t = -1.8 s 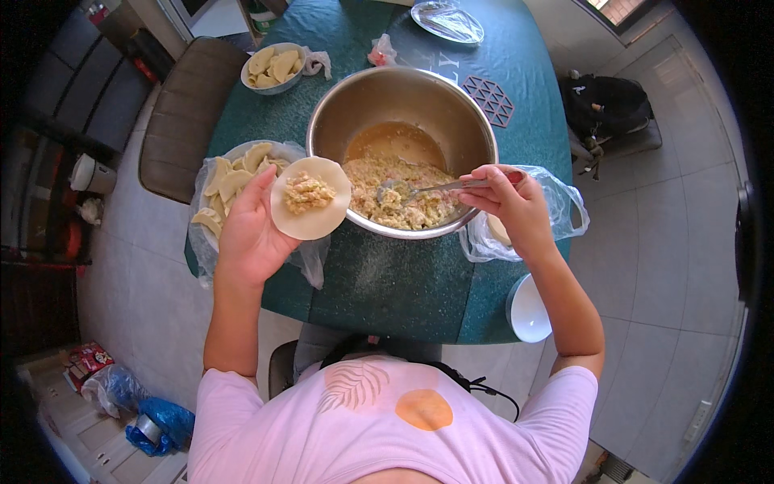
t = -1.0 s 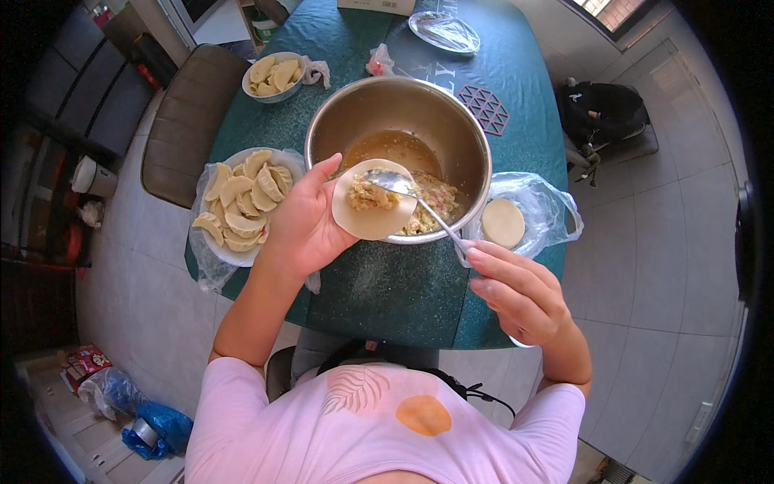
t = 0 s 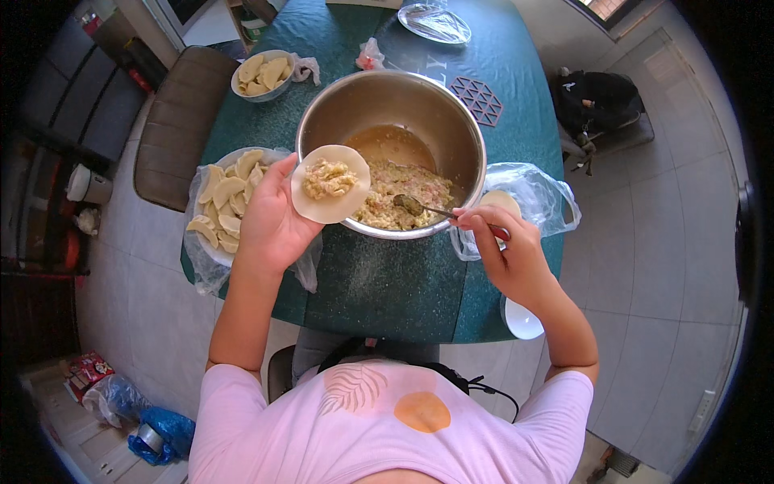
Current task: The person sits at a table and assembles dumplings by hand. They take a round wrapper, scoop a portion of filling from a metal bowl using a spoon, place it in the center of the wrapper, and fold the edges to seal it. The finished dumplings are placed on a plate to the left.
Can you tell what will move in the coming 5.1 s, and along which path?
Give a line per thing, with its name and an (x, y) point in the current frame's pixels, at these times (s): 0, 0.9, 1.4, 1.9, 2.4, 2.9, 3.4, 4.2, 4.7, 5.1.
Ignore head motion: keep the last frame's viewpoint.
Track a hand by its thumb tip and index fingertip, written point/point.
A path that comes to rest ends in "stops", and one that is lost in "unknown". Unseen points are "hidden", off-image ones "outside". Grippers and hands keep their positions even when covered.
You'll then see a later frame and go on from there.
metal spoon: (445, 213) (421, 197) (432, 171) (421, 198) (424, 204) (443, 163) (420, 192) (436, 238) stops
dumpling wrapper with filling: (330, 184) (322, 179) (317, 177) (314, 177) (315, 179) (316, 182) (361, 193) (382, 270) (495, 329) (515, 342)
left hand: (290, 157)/(326, 151) (283, 153)/(319, 147) (277, 153)/(313, 147) (276, 153)/(311, 146) unknown
right hand: (475, 223)/(467, 217) (463, 172)/(448, 182) (491, 150)/(476, 155) (458, 201)/(450, 197) (460, 190)/(449, 197) (509, 145)/(494, 150) (484, 248)/(474, 235) (538, 283)/(532, 280) (542, 315)/(534, 299) (543, 361)/(544, 352)

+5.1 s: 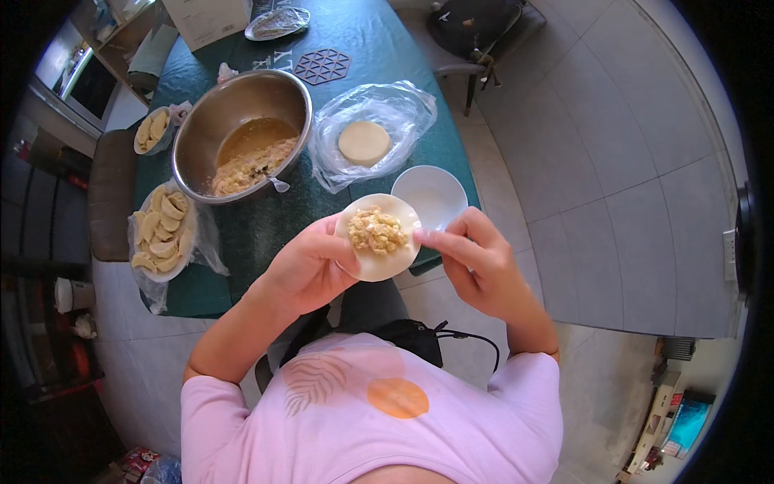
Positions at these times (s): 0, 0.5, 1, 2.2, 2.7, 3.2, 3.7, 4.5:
dumpling wrapper with filling: (379, 237) (379, 237) (401, 273) (370, 245) (366, 243) (351, 232) (348, 251) (347, 258)
left hand: (358, 261)/(392, 211) (338, 191)/(396, 208) (340, 177)/(430, 243) (303, 166)/(392, 211) (298, 167)/(384, 206) (310, 186)/(366, 194) (345, 255)/(359, 229) (367, 246)/(367, 235)
right hand: (448, 253)/(422, 236) (436, 215)/(425, 208) (428, 241)/(403, 228) (451, 209)/(430, 197) (440, 256)/(422, 243) (403, 254)/(393, 234) (398, 248)/(393, 240) (389, 250)/(390, 237)

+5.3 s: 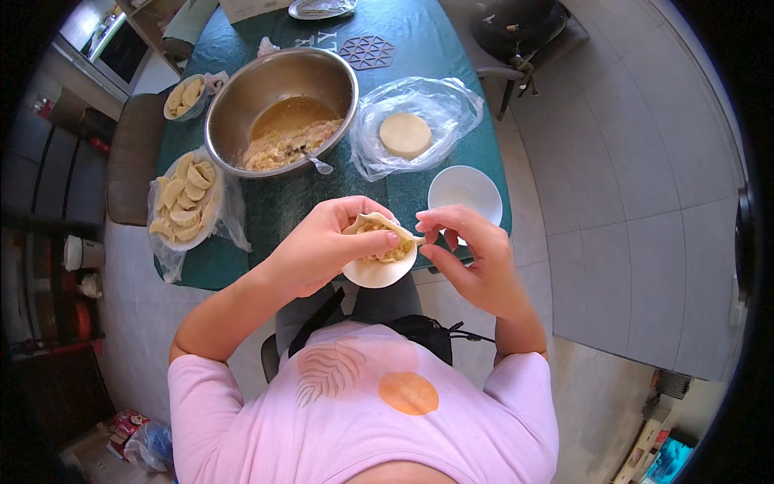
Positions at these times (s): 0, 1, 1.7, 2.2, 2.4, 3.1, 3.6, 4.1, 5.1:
dumpling wrapper with filling: (381, 250) (383, 250) (382, 251) (379, 256) (375, 255) (374, 259) (379, 261) (392, 266) (400, 258)
left hand: (394, 236)/(393, 224) (396, 241)/(393, 230) (388, 244)/(386, 225) (388, 260)/(392, 249) (384, 257)/(386, 238) (387, 261)/(385, 229) (383, 264)/(387, 251) (385, 272)/(390, 252) (384, 271)/(390, 222)
right hand: (427, 249)/(428, 234) (420, 254)/(422, 237) (421, 255)/(423, 237) (421, 257)/(415, 238) (421, 258)/(418, 234) (416, 264)/(408, 243) (408, 273)/(406, 247) (410, 279)/(404, 254) (417, 255)/(414, 238)

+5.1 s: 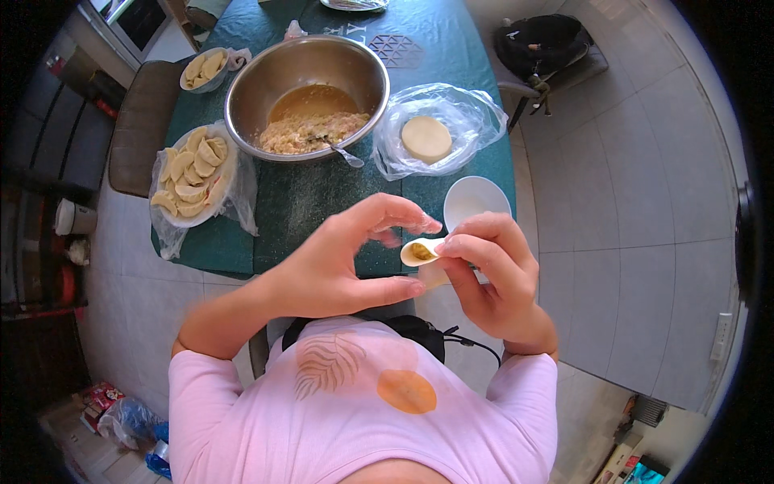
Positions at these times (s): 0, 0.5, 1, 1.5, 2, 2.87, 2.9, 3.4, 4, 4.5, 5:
dumpling wrapper with filling: (428, 260) (417, 256) (416, 259) (406, 260) (403, 263) (378, 270) (371, 267) (255, 242) (238, 236) (245, 237) (220, 167)
left hand: (408, 271)/(422, 224) (408, 267)/(404, 221) (403, 268)/(401, 228) (395, 264)/(393, 229) (393, 266)/(402, 233) (369, 266)/(373, 233) (365, 265)/(369, 233) (229, 225)/(243, 204) (220, 222)/(223, 210) (237, 248)/(233, 221) (212, 260)/(211, 237)
right hand: (443, 259)/(446, 243) (429, 248)/(436, 228) (429, 247)/(430, 233) (424, 253)/(424, 233) (423, 256)/(422, 236) (396, 260)/(398, 237) (389, 255)/(393, 232) (291, 278)/(295, 252) (247, 261)/(247, 232) (237, 238)/(247, 231) (208, 158)/(220, 155)

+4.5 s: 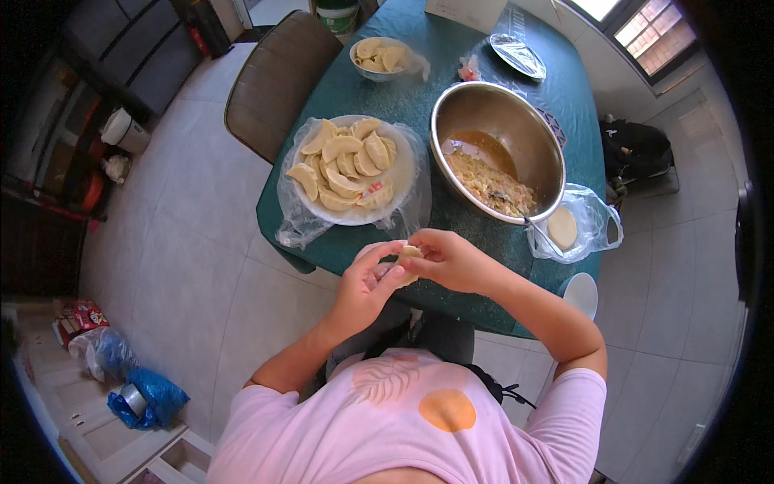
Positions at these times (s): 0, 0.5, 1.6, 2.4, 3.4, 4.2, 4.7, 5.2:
dumpling wrapper with filling: (409, 263) (386, 172) (369, 173) stops
left hand: (401, 272)/(400, 241) (368, 274)/(367, 247) (364, 184)/(374, 167) (349, 171)/(365, 176) (411, 245)/(430, 249) (547, 230)/(551, 210) (562, 220)/(558, 220) (568, 230)/(559, 217)
right hand: (403, 262)/(406, 255) (382, 159)/(388, 159) (437, 244)/(427, 243) (478, 282)/(468, 279) (551, 231)/(553, 227) (559, 212)/(560, 207) (565, 218)/(561, 213) (569, 222)/(565, 213)

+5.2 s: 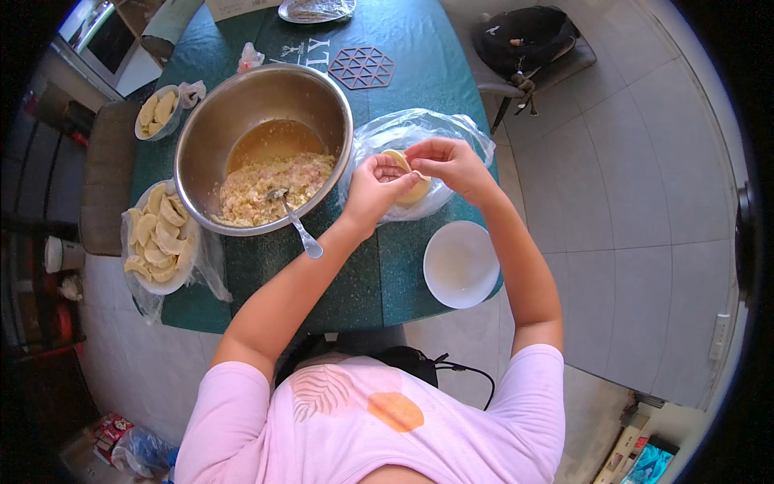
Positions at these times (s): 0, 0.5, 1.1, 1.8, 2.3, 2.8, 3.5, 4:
round dumpling wrapper: (400, 171) (400, 171) (388, 173) (389, 177) (360, 239) (377, 245) (410, 232) (388, 262)
round dumpling wrapper: (408, 173) (408, 174) (405, 176) (409, 175) (426, 165) (406, 169) stops
left hand: (415, 175)/(403, 162) (414, 177)/(403, 158) (397, 170)/(387, 160) (389, 167)/(386, 167) (349, 231)/(349, 226) (379, 238)/(373, 232) (407, 232)/(391, 218) (368, 241)/(395, 240)
right hand: (412, 165)/(405, 156) (408, 177)/(401, 154) (404, 161)/(400, 154) (410, 161)/(409, 159) (434, 150)/(432, 150) (426, 159)/(424, 157) (427, 203)/(404, 210) (395, 233)/(381, 235)

